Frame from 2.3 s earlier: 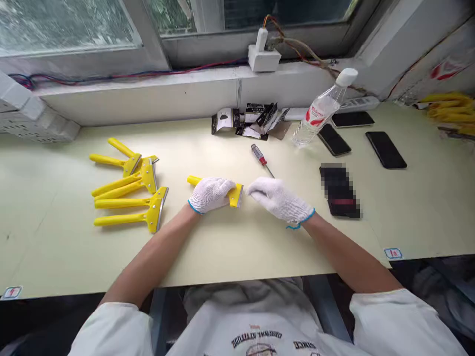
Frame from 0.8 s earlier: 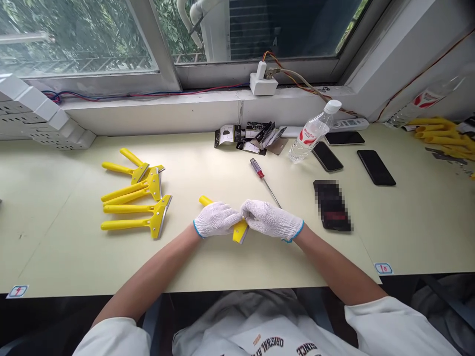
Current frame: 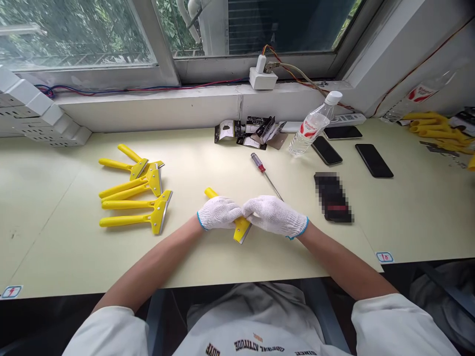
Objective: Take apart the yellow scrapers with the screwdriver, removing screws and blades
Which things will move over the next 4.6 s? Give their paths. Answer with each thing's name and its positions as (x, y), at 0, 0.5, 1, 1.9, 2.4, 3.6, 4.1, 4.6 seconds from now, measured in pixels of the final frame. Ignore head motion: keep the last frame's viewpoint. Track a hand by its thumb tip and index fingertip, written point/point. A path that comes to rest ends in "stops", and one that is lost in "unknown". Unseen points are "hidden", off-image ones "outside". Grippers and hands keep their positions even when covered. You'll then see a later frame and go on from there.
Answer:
red and clear handled screwdriver: (266, 174) (266, 174) (265, 170) (273, 181) (273, 181) (274, 183) (273, 181) (275, 184)
right hand: (248, 215)/(245, 217) (259, 205)/(251, 204) (253, 165)/(261, 163) (281, 163)/(285, 162) (280, 163)/(284, 164) (294, 157)/(283, 152) (286, 171)/(279, 166) (280, 168)/(284, 165)

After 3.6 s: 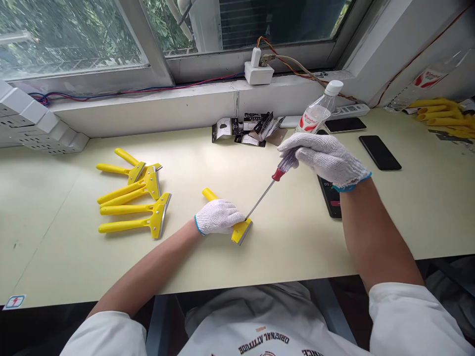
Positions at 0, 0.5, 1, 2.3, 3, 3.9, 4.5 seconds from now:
right hand: (293, 154)/(282, 149) (285, 169)/(278, 164) (278, 166)/(283, 163) (279, 157)/(287, 163) (279, 166)/(281, 165) (283, 165)/(280, 163) (284, 164)/(288, 166)

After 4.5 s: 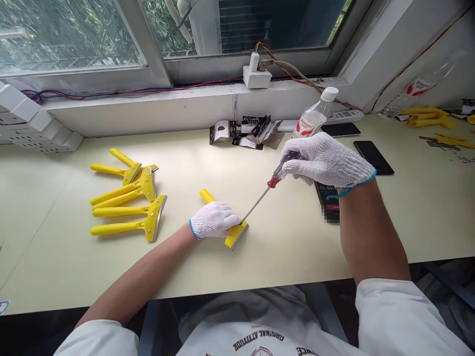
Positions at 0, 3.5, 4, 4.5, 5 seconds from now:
yellow scraper: (222, 217) (230, 193) (238, 187) (247, 181) (239, 174)
red and clear handled screwdriver: (269, 187) (280, 174) (280, 174) (280, 174) (281, 166)
yellow scraper: (127, 226) (127, 226) (127, 226) (192, 199) (192, 203)
yellow scraper: (116, 171) hidden hidden (165, 158) (165, 158)
yellow scraper: (128, 162) hidden hidden (171, 149) (171, 149)
right hand: (281, 168)/(284, 170) (212, 208)/(211, 201) unknown

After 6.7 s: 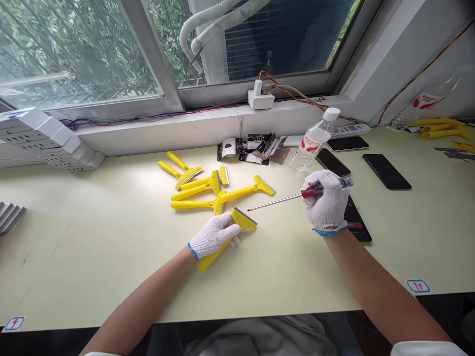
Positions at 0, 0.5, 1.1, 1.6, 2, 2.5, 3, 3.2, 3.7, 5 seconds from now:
red and clear handled screwdriver: (301, 195) (292, 203) (286, 201) (287, 200) (287, 199) (284, 209) (268, 196) (260, 199) (263, 205) hidden
left hand: (241, 226)/(245, 227) (242, 221)/(242, 219) (241, 223)/(242, 221) (241, 223)/(242, 222) (240, 224)/(241, 223) (240, 222)/(243, 224) (238, 221)/(239, 224) (236, 223)/(238, 226) (234, 231)/(237, 235) (235, 230)/(238, 234)
right hand: (314, 176)/(313, 183) (306, 185)/(315, 192) (303, 184)/(309, 190) (303, 182)/(309, 187) (304, 180)/(310, 186) (302, 196)/(313, 199) (276, 164)/(294, 187) (259, 180)/(286, 197) (262, 207)/(278, 206) unknown

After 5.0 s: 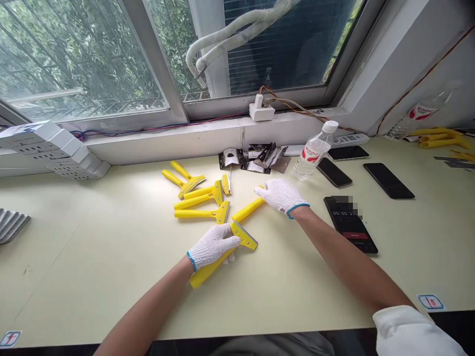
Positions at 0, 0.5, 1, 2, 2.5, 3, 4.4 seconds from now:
red and clear handled screwdriver: hidden hidden hidden (281, 206) (281, 206) (277, 212) (266, 217)
left hand: (239, 242)/(241, 245) (241, 241)/(242, 245) (240, 242)/(243, 244) (248, 245)/(250, 245) (247, 245)/(248, 248) (249, 242)/(247, 246) (242, 244)/(243, 246)

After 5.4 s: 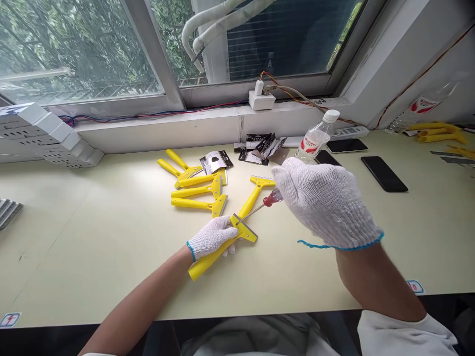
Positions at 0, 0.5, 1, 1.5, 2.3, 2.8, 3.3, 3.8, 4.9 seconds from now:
red and clear handled screwdriver: (268, 202) (265, 207) (273, 211) (263, 186) (267, 204) (267, 202) (267, 201) (263, 204) (263, 215)
yellow scraper: (223, 248) (223, 248) (227, 259) (227, 227) (224, 247) stops
left hand: (238, 233)/(238, 236) (238, 234)/(240, 235) (246, 245)/(248, 245) (241, 213)/(240, 213) (242, 234)/(244, 235) stops
right hand: (274, 176)/(284, 188) (285, 198)/(269, 217) (278, 187)/(280, 194) (269, 162)/(270, 174) (273, 182)/(280, 189) (267, 182)/(278, 188) (266, 184)/(272, 187) (270, 191)/(276, 198) (277, 210)/(275, 221)

